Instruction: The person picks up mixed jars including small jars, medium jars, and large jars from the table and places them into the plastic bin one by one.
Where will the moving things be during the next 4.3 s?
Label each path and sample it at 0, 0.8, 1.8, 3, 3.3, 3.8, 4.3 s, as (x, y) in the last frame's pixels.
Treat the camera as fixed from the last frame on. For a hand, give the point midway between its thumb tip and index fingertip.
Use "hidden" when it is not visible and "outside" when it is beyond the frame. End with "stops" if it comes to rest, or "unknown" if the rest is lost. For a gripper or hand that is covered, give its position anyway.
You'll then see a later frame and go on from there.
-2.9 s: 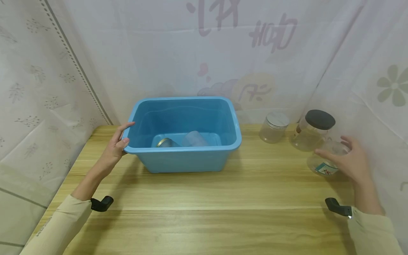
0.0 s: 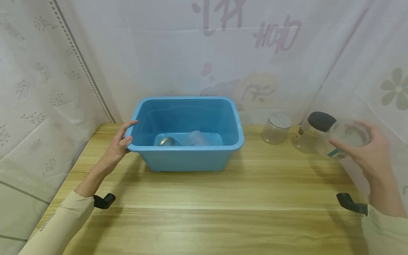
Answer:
clear jar with teal label: (341, 140) (330, 132) (308, 123) (283, 116) (279, 111) (268, 103) (258, 99)
right hand: (352, 131) (340, 122) (312, 115) (287, 109) (283, 105) (271, 102) (261, 99)

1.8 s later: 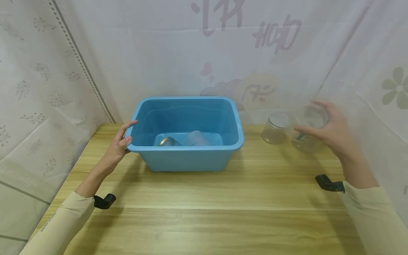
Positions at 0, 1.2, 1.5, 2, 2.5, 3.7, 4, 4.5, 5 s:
clear jar with teal label: (309, 123) (283, 116) (279, 111) (267, 103) (258, 98) (230, 108) (226, 110) (220, 111) (216, 115)
right hand: (312, 115) (287, 109) (283, 105) (271, 102) (260, 99) (232, 109) (227, 113) (223, 119) (220, 125)

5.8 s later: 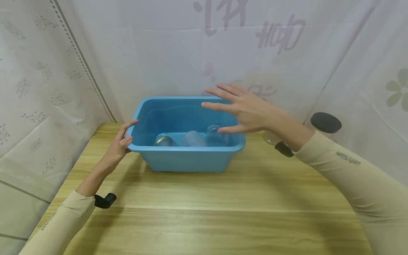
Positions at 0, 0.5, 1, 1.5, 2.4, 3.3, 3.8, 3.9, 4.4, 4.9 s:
right hand: (219, 119) (233, 116) (247, 112) (260, 109) (274, 103) (286, 100) (287, 106) (287, 106) (289, 109) (290, 113)

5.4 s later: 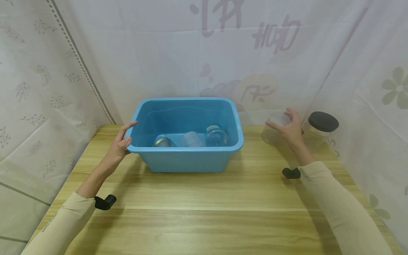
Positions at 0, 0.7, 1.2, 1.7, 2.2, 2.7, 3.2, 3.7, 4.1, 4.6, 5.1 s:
clear jar with silver lid: (275, 130) (276, 129) (278, 128) (278, 126) (277, 123) (277, 120) (277, 117) (276, 113) (277, 108) (273, 103) (267, 100)
right hand: (287, 115) (287, 118) (289, 116) (288, 115) (287, 111) (283, 110) (285, 107) (283, 103) (285, 99) (279, 95) (272, 93)

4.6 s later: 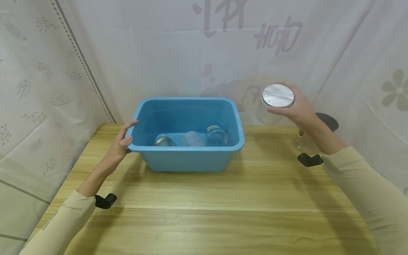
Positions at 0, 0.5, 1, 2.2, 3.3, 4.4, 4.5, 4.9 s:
clear jar with silver lid: (274, 103) (269, 100) (262, 96) (239, 99) (217, 113) (175, 131) stops
right hand: (280, 96) (273, 93) (264, 93) (241, 100) (221, 124) (219, 111) (223, 110) (237, 110)

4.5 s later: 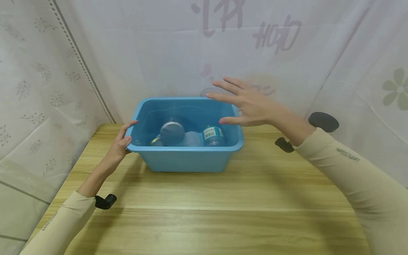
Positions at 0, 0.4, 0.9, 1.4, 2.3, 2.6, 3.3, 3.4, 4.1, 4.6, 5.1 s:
right hand: (222, 110) (236, 110) (249, 112) (258, 113) (293, 107) (307, 102) (317, 99) (319, 99) (332, 100) (333, 107) (334, 112)

